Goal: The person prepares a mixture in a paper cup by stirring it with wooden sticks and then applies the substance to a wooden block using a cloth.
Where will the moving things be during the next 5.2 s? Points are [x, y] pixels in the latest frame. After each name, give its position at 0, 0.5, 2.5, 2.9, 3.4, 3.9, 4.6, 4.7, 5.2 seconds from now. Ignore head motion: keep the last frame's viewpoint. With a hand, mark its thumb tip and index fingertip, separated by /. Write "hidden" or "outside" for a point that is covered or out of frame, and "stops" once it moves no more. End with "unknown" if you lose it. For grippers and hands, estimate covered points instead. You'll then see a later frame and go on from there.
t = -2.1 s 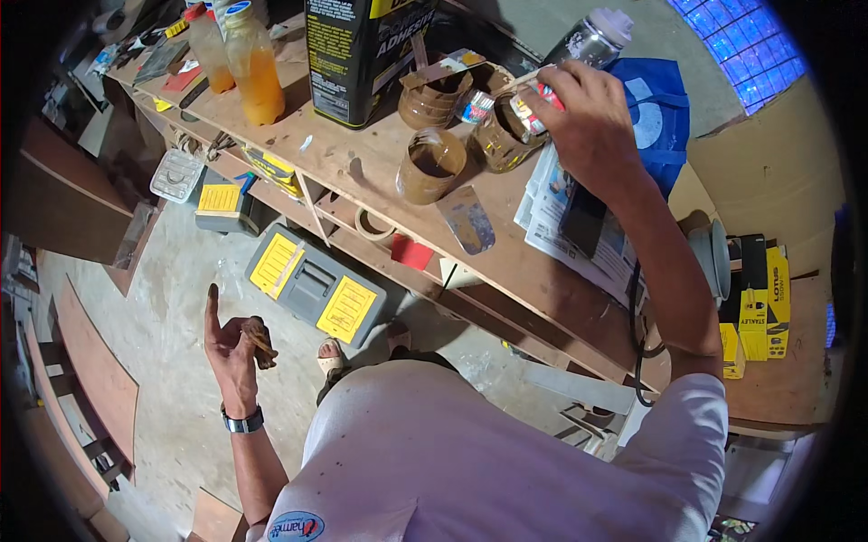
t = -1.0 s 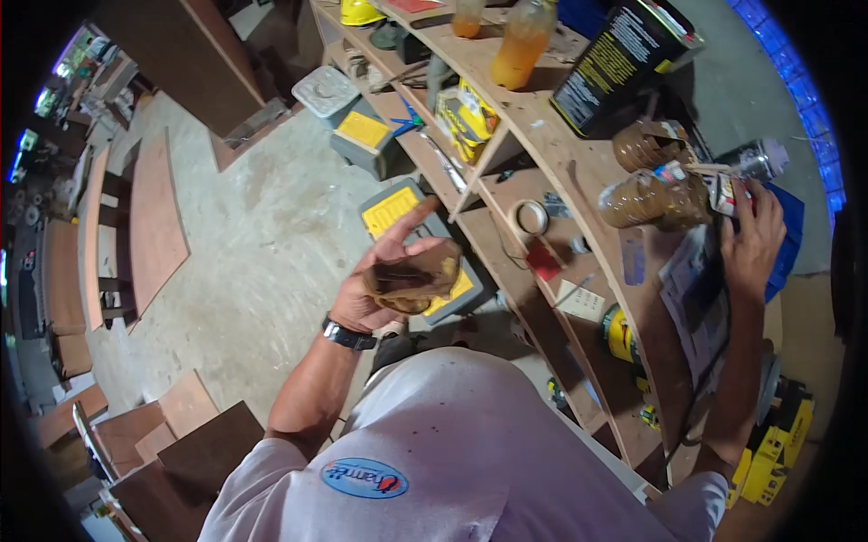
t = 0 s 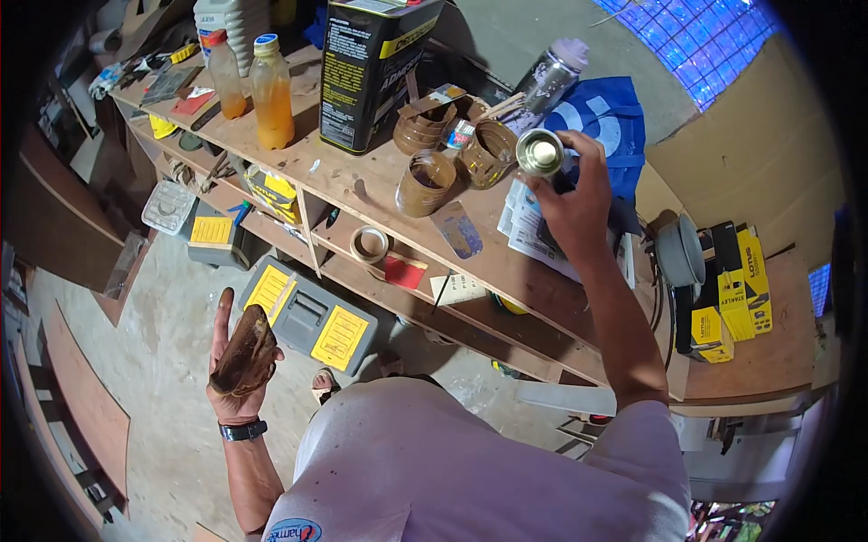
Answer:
small open tin with red and white label: [542, 154] [425, 302] [471, 442] [467, 445] [465, 447] [458, 450] [449, 444] stops
brown stained cloth: [244, 352] [265, 349] [482, 462] [472, 452] [481, 461] [458, 450] stops
left hand: [214, 376]/[231, 292] [273, 356]/[234, 266] [474, 468]/[490, 453] [460, 455]/[468, 445] [461, 470]/[487, 450] [446, 460]/[456, 433] [447, 459]/[468, 444] [443, 455]/[465, 441] [440, 464]/[455, 451]
right hand: [529, 177]/[560, 136] [409, 322]/[439, 274] [453, 456]/[482, 429] [454, 459]/[482, 432] [451, 459]/[481, 433] [445, 464]/[474, 436] [437, 459]/[463, 430] stops

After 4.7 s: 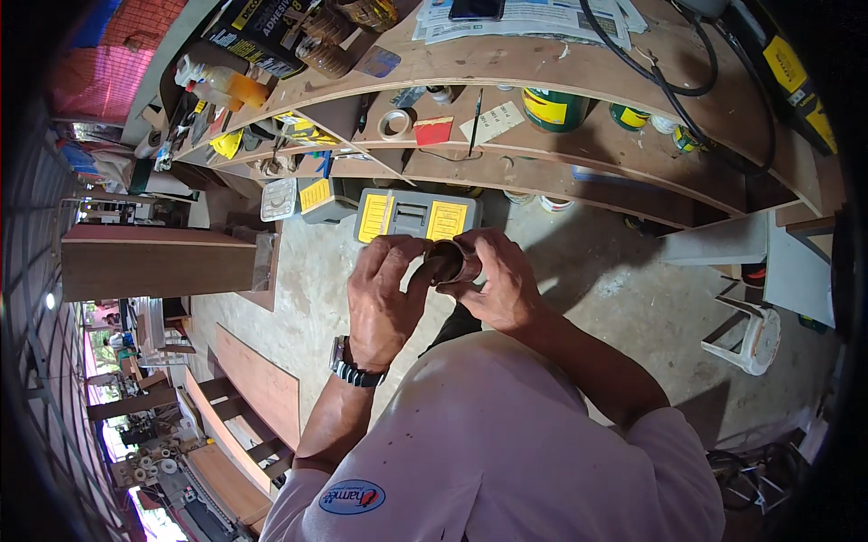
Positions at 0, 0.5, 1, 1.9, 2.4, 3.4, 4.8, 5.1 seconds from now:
small open tin with red and white label: [453, 263] [450, 259] [426, 254] [351, 254] [386, 302] [467, 392] [428, 389] [462, 382]
brown stained cloth: [439, 260] [442, 259] [421, 256] [351, 255] [378, 306] [469, 397] [426, 384] [460, 377]
left hand: [422, 266]/[426, 238] [427, 282]/[418, 252] [400, 270]/[388, 227] [353, 280]/[340, 215] [399, 320]/[375, 253] [472, 404]/[479, 351] [430, 409]/[434, 361] [466, 403]/[468, 353]
right hand: [448, 286]/[461, 240] [447, 284]/[462, 232] [430, 276]/[434, 228] [349, 276]/[356, 232] [383, 316]/[375, 304] [482, 406]/[486, 401] [440, 439]/[456, 437] [494, 436]/[503, 435]

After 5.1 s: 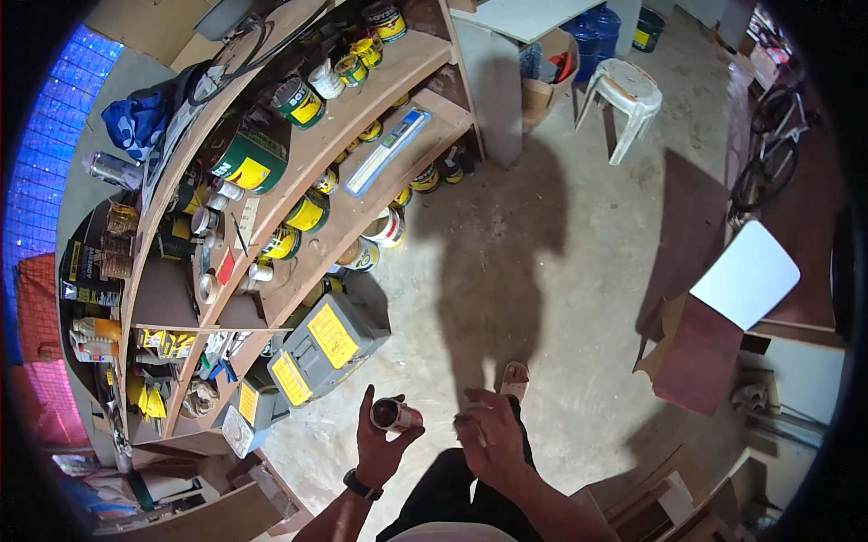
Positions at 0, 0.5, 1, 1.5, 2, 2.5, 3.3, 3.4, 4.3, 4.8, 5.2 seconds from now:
small open tin with red and white label: [395, 415] [401, 368] [387, 370] [389, 365] [367, 306] [342, 260] [347, 344] [352, 357] [371, 368] [368, 364] [382, 374]
brown stained cloth: [385, 412] [389, 365] [375, 365] [375, 361] [353, 304] [330, 260] hidden hidden [370, 372] [367, 367] [382, 377]
green and yellow Boysen can: hidden hidden hidden hidden hidden hidden [367, 124] [368, 122] [369, 128] [334, 224] [325, 236]
small round gold metal lid: hidden hidden hidden hidden hidden hidden hidden hidden hidden [323, 215] [310, 232]
left hand: [423, 430]/[370, 385] [428, 381]/[381, 344] [413, 381]/[369, 348] [415, 372]/[372, 344] [390, 310]/[356, 292] [359, 258]/[336, 253] [354, 334]/[337, 342] [359, 346]/[341, 356] [378, 353]/[359, 375] [375, 348]/[356, 372] [388, 359]/[371, 383]
right hand: [457, 428]/[462, 417] [488, 374]/[488, 359] [483, 375]/[484, 359] [497, 362]/[497, 345] [466, 281]/[463, 262] [428, 181]/[426, 168] [357, 105]/[349, 94] [352, 107]/[342, 96] [364, 118]/[360, 100] [334, 222]/[310, 205] [322, 235]/[297, 224]

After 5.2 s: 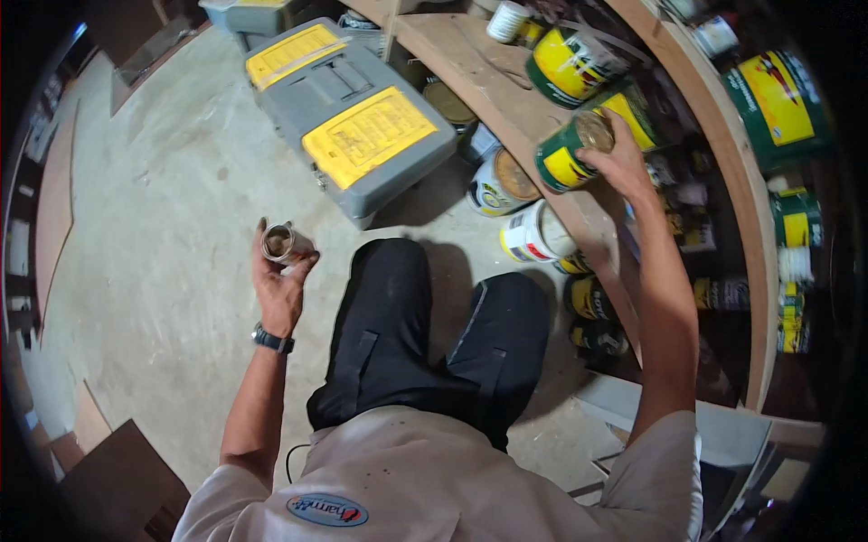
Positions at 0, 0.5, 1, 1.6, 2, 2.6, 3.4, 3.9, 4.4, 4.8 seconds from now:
small open tin with red and white label: [285, 244] [353, 197] [533, 172] [554, 175] [523, 178] [500, 155] [455, 182] [452, 182] [457, 184] [457, 187]
brown stained cloth: [278, 243] [348, 196] [533, 167] [556, 170] [522, 175] [501, 148] [457, 179] [456, 180] stops
green and yellow Boysen can: [572, 153] [574, 153] [577, 150] [577, 150] [577, 150] [574, 154] [508, 170] [504, 167] [506, 171] [512, 171]
small round gold metal lid: [594, 131] [595, 130] [593, 126] [629, 121] [602, 186] [599, 189] [595, 195] stops
left hand: [316, 256]/[266, 218] [389, 220]/[343, 168] [550, 208]/[524, 142] [559, 203]/[541, 138] [534, 208]/[512, 143] [506, 188]/[484, 123] [459, 205]/[433, 150] [455, 209]/[427, 153] [460, 211]/[432, 156] [462, 214]/[433, 158]
right hand: [583, 152]/[604, 110] [591, 138]/[600, 122] [587, 124]/[601, 118] [621, 124]/[629, 111] [605, 180]/[616, 171] [557, 155]/[624, 137] [497, 201]/[544, 130] [499, 197]/[529, 126] [506, 199]/[528, 131] [510, 201]/[536, 131]

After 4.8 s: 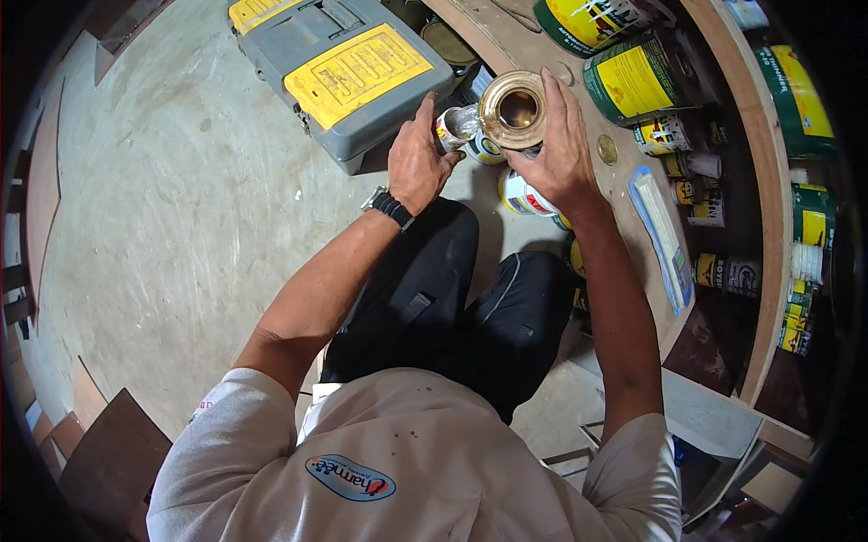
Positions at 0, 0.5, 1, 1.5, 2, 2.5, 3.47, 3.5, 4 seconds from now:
small open tin with red and white label: [454, 129] [452, 128] [442, 143] [431, 162] [446, 144] [454, 139] [410, 133] [409, 133] [336, 137]
brown stained cloth: [455, 128] [456, 132] [444, 148] [432, 164] hidden hidden hidden hidden hidden
green and yellow Boysen can: [517, 114] [530, 118] [535, 123] [544, 128] [514, 127] [509, 124] [583, 122] [591, 126] [637, 137]
left hand: [459, 158]/[429, 97] [457, 150]/[430, 85] [462, 173]/[421, 116] [441, 181]/[417, 111] [448, 173]/[427, 106] [457, 169]/[437, 103] [434, 160]/[401, 92] [427, 160]/[394, 95] [360, 159]/[324, 103]
right hand: [513, 145]/[547, 70] [508, 147]/[575, 77] [521, 151]/[582, 82] [527, 155]/[593, 88] [505, 163]/[555, 83] [513, 156]/[532, 81] [570, 128]/[637, 102] [574, 127]/[640, 104] [625, 129]/[681, 129]

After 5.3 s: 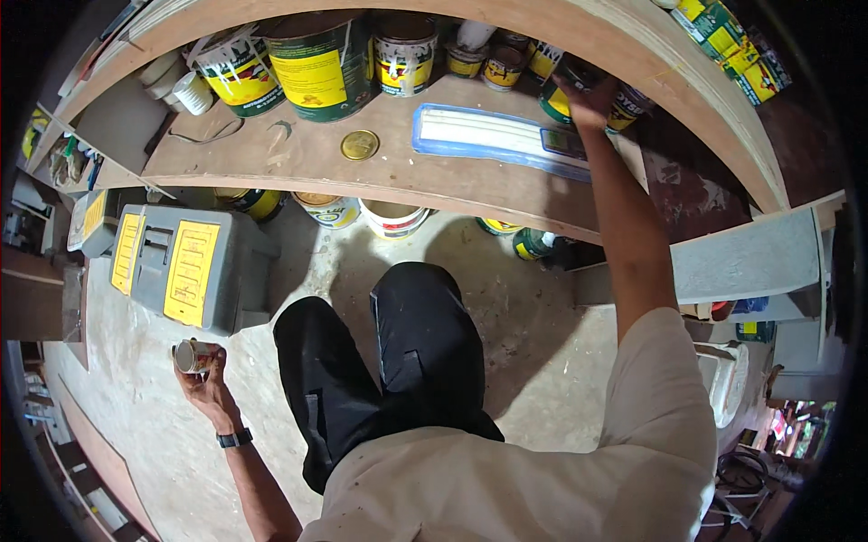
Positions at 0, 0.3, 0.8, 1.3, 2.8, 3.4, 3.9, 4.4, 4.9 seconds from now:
small open tin with red and white label: [195, 356] [195, 346] [206, 316] [210, 338] hidden hidden hidden hidden hidden
left hand: [215, 356]/[181, 344] [215, 345]/[179, 334] [233, 317]/[182, 295] [236, 338]/[183, 318] unknown
right hand: [550, 81]/[597, 58] [510, 103]/[530, 75] [351, 150]/[354, 134] [570, 59]/[582, 38] unknown

